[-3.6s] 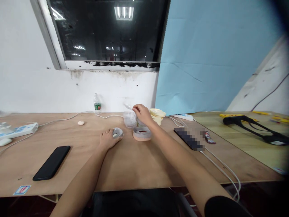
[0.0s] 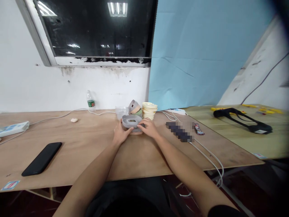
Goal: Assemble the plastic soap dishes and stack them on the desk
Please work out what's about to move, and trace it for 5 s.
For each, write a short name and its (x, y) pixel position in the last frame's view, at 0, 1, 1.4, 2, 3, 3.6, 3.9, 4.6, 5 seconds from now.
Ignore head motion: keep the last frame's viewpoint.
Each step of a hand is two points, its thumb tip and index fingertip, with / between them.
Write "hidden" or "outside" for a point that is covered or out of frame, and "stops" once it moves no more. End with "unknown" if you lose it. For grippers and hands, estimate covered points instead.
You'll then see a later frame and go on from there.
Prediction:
cream soap dish base: (150, 105) (150, 105) (150, 105) (150, 105) (150, 102) (117, 126) (119, 135) (123, 145) (123, 145)
left hand: (132, 128)/(124, 119) (134, 133)/(127, 123) (134, 134)/(127, 122) (134, 135)/(127, 127) (133, 136)/(128, 129) (109, 122)/(111, 127) (116, 129)/(112, 137) (121, 133)/(118, 136) (120, 131)/(118, 125)
right hand: (138, 125)/(138, 126) (138, 124)/(141, 125) (139, 125)/(140, 123) (140, 123)/(142, 118) (151, 109)/(151, 107) (127, 126)/(128, 129) (128, 131)/(134, 136) (139, 125)/(141, 121) (138, 122)/(142, 120)

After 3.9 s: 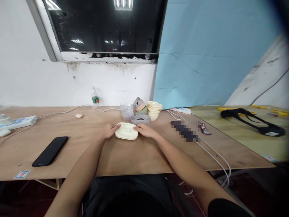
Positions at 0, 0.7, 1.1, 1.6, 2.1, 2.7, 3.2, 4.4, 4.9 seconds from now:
grey slotted soap dish insert: (140, 119) (141, 119) (140, 115) (131, 126) (130, 137) (130, 138) (130, 137) (126, 141) (126, 141)
cream soap dish base: (126, 131) (132, 141) (132, 141) (132, 141) (132, 141) (132, 141) (132, 141) (125, 147) (126, 147)
left hand: (121, 126)/(117, 134) (126, 130)/(123, 132) (125, 128)/(123, 121) (126, 128)/(122, 116) (124, 132)/(123, 133) (123, 131)/(123, 131) (122, 130)/(124, 129) (126, 136)/(126, 135) (126, 135)/(126, 134)
right hand: (133, 128)/(139, 133) (144, 122)/(146, 118) (143, 119)/(147, 117) (140, 121)/(139, 120) (134, 131)/(135, 135) (135, 131)/(133, 131) (136, 130)/(133, 129) (125, 151)/(121, 134) (126, 150)/(121, 134)

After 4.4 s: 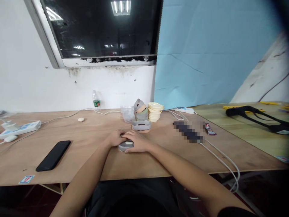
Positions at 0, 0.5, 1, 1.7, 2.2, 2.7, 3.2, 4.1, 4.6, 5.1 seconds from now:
clear plastic soap dish lid: (128, 111) (128, 111) (128, 111) (128, 111) (128, 111) (129, 118) (131, 134) (129, 135) (113, 129) (87, 129)
grey slotted soap dish insert: (127, 144) (127, 144) (129, 143) (129, 141) (130, 140) (131, 140) (131, 140) (129, 140) (113, 132) (87, 132)
cream soap dish base: (126, 151) (126, 150) (127, 150) (127, 149) (130, 148) (130, 148) (130, 148) (129, 146) (110, 137) (86, 137)
left hand: (127, 138)/(127, 137) (127, 138)/(128, 137) (128, 138)/(128, 137) (124, 126)/(122, 122) (123, 111)/(125, 106) (120, 120)/(120, 115) (121, 129)/(125, 128) (122, 128)/(121, 135) (131, 139)/(130, 133) (102, 126)/(102, 121)
right hand: (126, 154)/(121, 137) (127, 153)/(122, 137) (128, 153)/(123, 136) (128, 151)/(124, 136) (129, 139)/(128, 132) (139, 124)/(138, 119) (137, 130)/(144, 138) (135, 137)/(144, 142) (134, 146)/(129, 135) (144, 121)/(143, 119)

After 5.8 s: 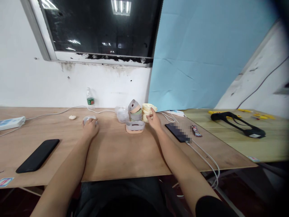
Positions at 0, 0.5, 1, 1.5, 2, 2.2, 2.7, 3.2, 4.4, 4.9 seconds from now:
clear plastic soap dish lid: (88, 120) (82, 122) stops
grey slotted soap dish insert: (87, 122) (81, 125) stops
grey slotted soap dish insert: (135, 125) (135, 125) (135, 125) (135, 125) (136, 126) (140, 123) (124, 122) (118, 127) (121, 133) (119, 133)
peach slotted soap dish insert: (135, 131) (135, 131) (135, 131) (136, 131) (138, 131) (143, 130) (146, 128) stops
cream soap dish base: (149, 107) (149, 108) (142, 109) (119, 143) (118, 139) (118, 138) (121, 139) stops
left hand: (97, 125)/(98, 120) (95, 124)/(92, 121) (103, 121)/(102, 116) (113, 130)/(111, 127) (115, 134)/(112, 129) (114, 132)/(113, 128) (122, 136)/(117, 119) (118, 134)/(116, 122) (120, 140)/(117, 127) unknown
right hand: (148, 116)/(152, 108) (150, 113)/(152, 109) (148, 114)/(148, 113) (126, 131)/(130, 133) (138, 128)/(141, 128) (141, 124)/(142, 125) (126, 128)/(125, 125) (126, 130)/(125, 131) (127, 131)/(128, 130) (121, 113)/(122, 108)

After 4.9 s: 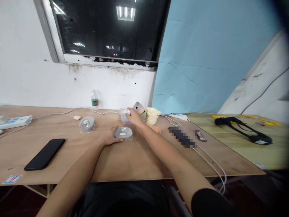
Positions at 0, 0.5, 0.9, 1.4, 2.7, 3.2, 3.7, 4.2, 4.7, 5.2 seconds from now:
grey slotted soap dish insert: (124, 135) (123, 135) (123, 136) (122, 136) (122, 132) (90, 116) (88, 120) (87, 120) (86, 122) (86, 122)
clear plastic soap dish lid: (125, 113) (126, 118) (123, 129) (123, 131) (122, 129) (90, 114) (89, 117) (87, 117) stops
right hand: (126, 115)/(127, 110) (129, 122)/(131, 123) (132, 124)/(134, 133) (129, 128)/(134, 137) (132, 126)/(134, 135) (131, 130)/(134, 136) (130, 131)/(134, 136) (129, 132)/(133, 135) (140, 125)/(141, 125) (155, 118)/(157, 113)

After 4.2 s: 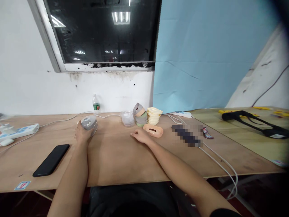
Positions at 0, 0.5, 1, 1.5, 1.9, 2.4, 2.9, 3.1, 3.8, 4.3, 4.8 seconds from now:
peach slotted soap dish insert: (153, 130) (153, 130) (153, 130) (153, 130) (153, 130) (154, 131) (122, 129) (119, 130) (126, 138) stops
cream soap dish base: (155, 112) (155, 112) (154, 112) (152, 107) (128, 136) (127, 140) (124, 143) (124, 143) (124, 143) (128, 146) (128, 146)
left hand: (94, 128)/(80, 121) (106, 124)/(100, 119) (123, 137)/(122, 132) (121, 132)/(118, 124) (118, 130)/(117, 126) (120, 137)/(120, 133) (120, 129)/(119, 123) (116, 126)/(117, 125) (120, 133)/(117, 139) (123, 135)/(120, 138) (120, 135)/(121, 133)
right hand: (131, 133)/(135, 137) (141, 126)/(142, 126) (156, 118)/(158, 112) (156, 116)/(158, 116) (134, 133)/(137, 135) (142, 131)/(141, 130) (129, 137)/(125, 133) (128, 137)/(128, 126) (133, 131)/(133, 134) (135, 132)/(135, 135) (130, 127)/(130, 122)

